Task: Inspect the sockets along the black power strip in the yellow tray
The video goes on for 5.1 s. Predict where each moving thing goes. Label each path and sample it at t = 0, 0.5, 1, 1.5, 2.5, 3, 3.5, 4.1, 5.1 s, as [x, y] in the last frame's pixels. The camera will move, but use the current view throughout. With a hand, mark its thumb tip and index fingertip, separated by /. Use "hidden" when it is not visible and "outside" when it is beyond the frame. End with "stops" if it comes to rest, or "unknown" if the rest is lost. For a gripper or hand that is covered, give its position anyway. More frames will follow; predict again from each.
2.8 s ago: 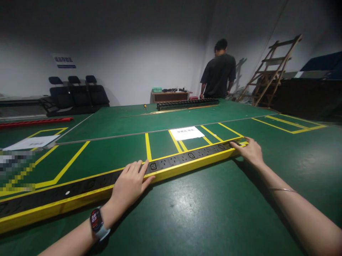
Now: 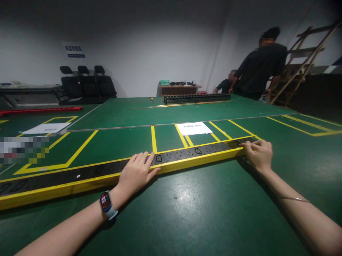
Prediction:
right hand: [247, 143]/[243, 144] [230, 148]/[225, 147] [235, 146]/[231, 147] [233, 148]/[228, 149] [222, 151]/[215, 150] [223, 152]/[216, 149] [225, 149]/[224, 151] [212, 155]/[205, 148] [219, 152]/[217, 151]

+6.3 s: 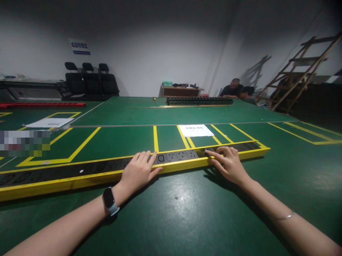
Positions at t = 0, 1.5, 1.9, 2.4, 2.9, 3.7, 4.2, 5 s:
right hand: [213, 159]/[207, 152] [204, 163]/[199, 154] [209, 159]/[206, 155] [183, 165]/[178, 156] [187, 161]/[182, 158] [191, 159]/[190, 158] [182, 167]/[178, 157] [182, 163]/[179, 158]

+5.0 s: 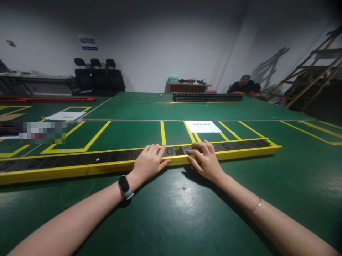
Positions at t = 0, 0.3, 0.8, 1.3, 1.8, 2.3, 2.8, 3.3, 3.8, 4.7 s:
long yellow power strip tray with black sockets: [166, 156] [166, 155] [166, 155] [156, 157] [156, 156] [159, 152] stops
left hand: [169, 161]/[165, 147] [169, 161]/[165, 147] [169, 161]/[165, 146] [38, 153]/[48, 157] [36, 155]/[48, 154] [84, 147]/[91, 147] [86, 149]/[89, 147] stops
right hand: [190, 157]/[186, 152] [184, 161]/[182, 155] [193, 153]/[195, 154] [188, 159]/[186, 152] [185, 159]/[182, 149] [203, 149]/[201, 142] [213, 146]/[210, 143] [216, 143]/[215, 144] [201, 149]/[197, 145] [200, 149]/[200, 147]

